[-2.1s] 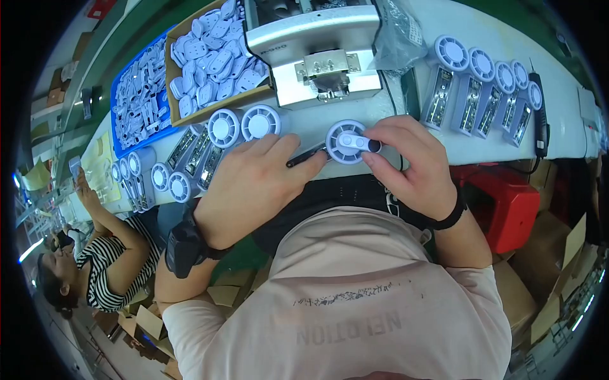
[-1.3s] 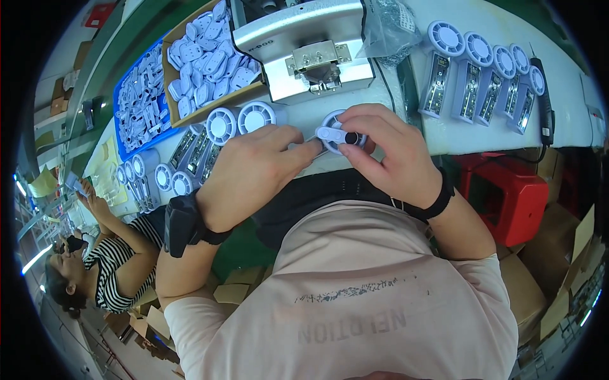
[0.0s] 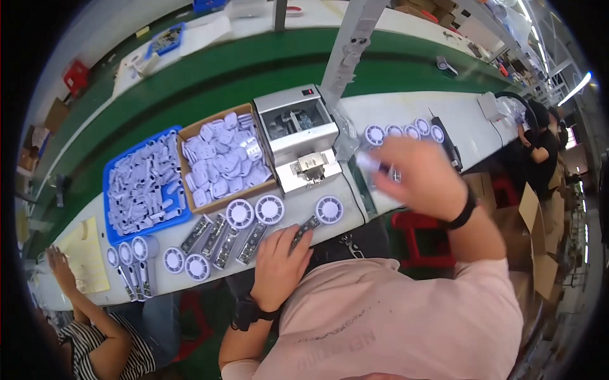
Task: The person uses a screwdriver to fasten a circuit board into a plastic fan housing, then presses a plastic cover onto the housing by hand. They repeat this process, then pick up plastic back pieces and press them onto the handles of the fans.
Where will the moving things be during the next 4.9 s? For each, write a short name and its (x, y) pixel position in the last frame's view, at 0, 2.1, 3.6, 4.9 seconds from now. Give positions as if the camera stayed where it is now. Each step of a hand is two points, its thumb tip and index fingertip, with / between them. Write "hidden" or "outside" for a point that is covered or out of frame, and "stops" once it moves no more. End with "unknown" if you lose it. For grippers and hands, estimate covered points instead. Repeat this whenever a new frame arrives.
lavender handheld fan: (317, 220) (324, 222) (320, 223) (309, 230)
small screwdriver with translucent handle: hidden (478, 153) (351, 210) (284, 216)
left hand: (307, 251)/(310, 232) (307, 247)/(304, 230) (310, 245)/(320, 227) (276, 251)/(272, 233)
right hand: (380, 174)/(374, 161) (438, 162)/(432, 150) (345, 219)/(340, 214) (285, 222)/(273, 216)

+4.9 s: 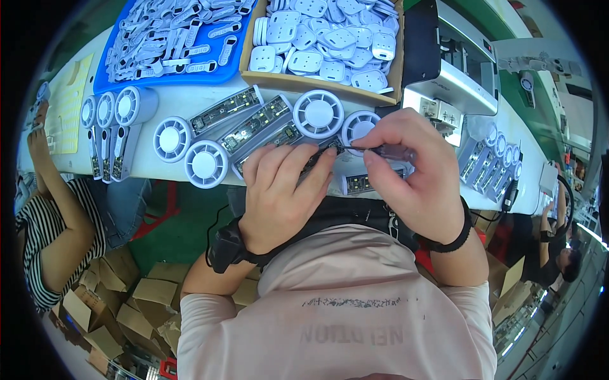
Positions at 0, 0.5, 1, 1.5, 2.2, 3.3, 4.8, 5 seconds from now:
small screwdriver with translucent handle: (383, 151) (390, 137) (418, 150) (408, 158) (442, 205) (503, 137) (527, 154) (536, 168)
left hand: (321, 177)/(333, 155) (314, 174)/(328, 151) (322, 186)/(338, 172) (292, 214)/(299, 203) (355, 237)/(370, 224) (450, 181)/(472, 148) (449, 178)/(471, 142) (450, 178)/(471, 142)
right hand: (375, 158)/(368, 142) (375, 145)/(373, 131) (402, 155)/(402, 141) (395, 161)/(393, 149) (435, 216)/(441, 199) (498, 140)/(505, 123) (524, 162)/(533, 145) (528, 172)/(545, 162)

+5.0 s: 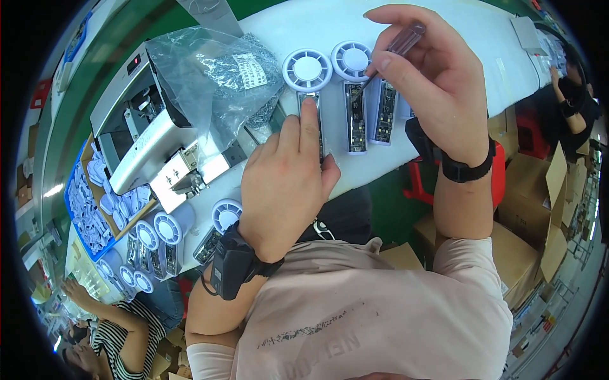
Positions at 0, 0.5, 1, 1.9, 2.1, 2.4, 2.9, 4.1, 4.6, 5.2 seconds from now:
small screwdriver with translucent handle: (395, 51) (425, 65) (466, 75) (487, 77) (457, 45) (443, 35) (436, 27) (471, 34) hidden hidden
left hand: (323, 161)/(310, 102) (317, 193)/(311, 135) (317, 228)/(320, 180) (319, 216)/(328, 172) (316, 218)/(329, 173) (311, 218)/(319, 173) (320, 213)/(328, 168) (394, 184)/(420, 136) (265, 278)/(243, 251) (209, 294)/(175, 282)
right hand: (393, 73)/(398, 21) (419, 69)/(411, 29) (462, 74)/(464, 42) (475, 74)/(481, 51) (455, 48)/(454, 21) (443, 35)/(436, 7) (437, 26)/(425, 0) (478, 50)/(473, 30) unknown

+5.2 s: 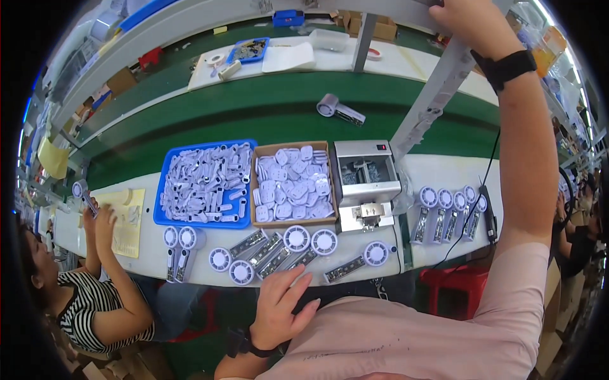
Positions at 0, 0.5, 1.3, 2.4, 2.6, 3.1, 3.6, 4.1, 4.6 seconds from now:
lavender handheld fan: (340, 110) (340, 110) (317, 105) (496, 205) stops
lavender handle cover with black end: hidden hidden hidden hidden hidden hidden (202, 194) (267, 235) (351, 277)
left hand: (317, 302)/(311, 275) (315, 298)/(313, 279) (311, 303)/(307, 284) (304, 282)/(301, 262) (270, 228)/(266, 213) (275, 198)/(279, 184) (210, 199)/(206, 191) (206, 190)/(201, 183) (346, 291)/(348, 284)
right hand: outside (357, 115)/(356, 102) (336, 112)/(353, 110) (509, 224)/(512, 217) (453, 240)/(451, 221) (390, 255)/(385, 238) (397, 250)/(393, 236) (392, 249)/(388, 234) (367, 282)/(359, 270)

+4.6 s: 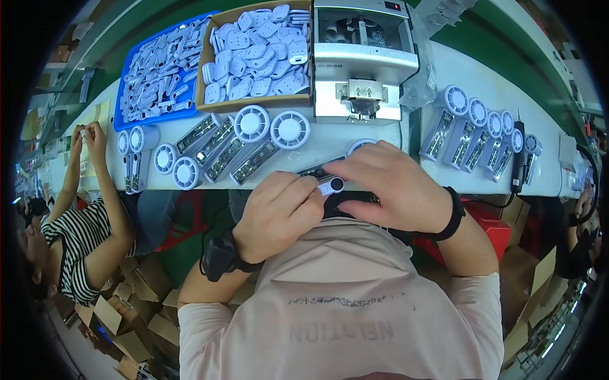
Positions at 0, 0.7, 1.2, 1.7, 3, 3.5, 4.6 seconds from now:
lavender handheld fan: (341, 161) (334, 169) (328, 170) (339, 181) (343, 179) (347, 176) (116, 161)
lavender handle cover with black end: (327, 187) (331, 176) (325, 175) (336, 193) (341, 188) (346, 185) (116, 172)
left hand: (318, 205)/(319, 198) (326, 188)/(325, 174) (320, 189)/(319, 177) (327, 198)/(334, 167) (332, 194)/(339, 159) (339, 193)/(343, 159) (128, 156)/(119, 151)
right hand: (349, 198)/(339, 178) (353, 180)/(345, 167) (350, 181)/(339, 166) (354, 201)/(349, 179) (358, 192)/(345, 162) (361, 185)/(348, 158) (298, 153)/(268, 130)

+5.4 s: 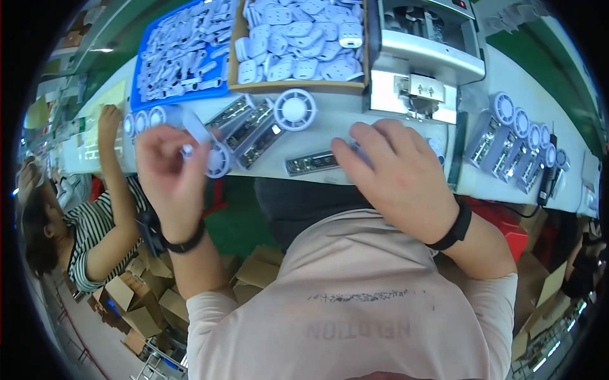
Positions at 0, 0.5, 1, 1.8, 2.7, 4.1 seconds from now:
lavender handheld fan: (338, 159) (385, 158) (368, 158) (368, 160) (367, 155) (367, 169)
lavender handle cover with black end: (195, 127) (359, 184) (361, 165) (363, 169) (363, 163) (363, 180)
left hand: (209, 148)/(195, 122) (361, 196)/(353, 177) (348, 173)/(350, 160) (352, 175)/(357, 158) (353, 174)/(357, 155) (355, 187)/(362, 155)
right hand: (370, 167)/(348, 141) (380, 200)/(376, 177) (380, 175)/(377, 157) (381, 178)/(380, 158) (381, 175)/(379, 157) (379, 192)/(373, 162)

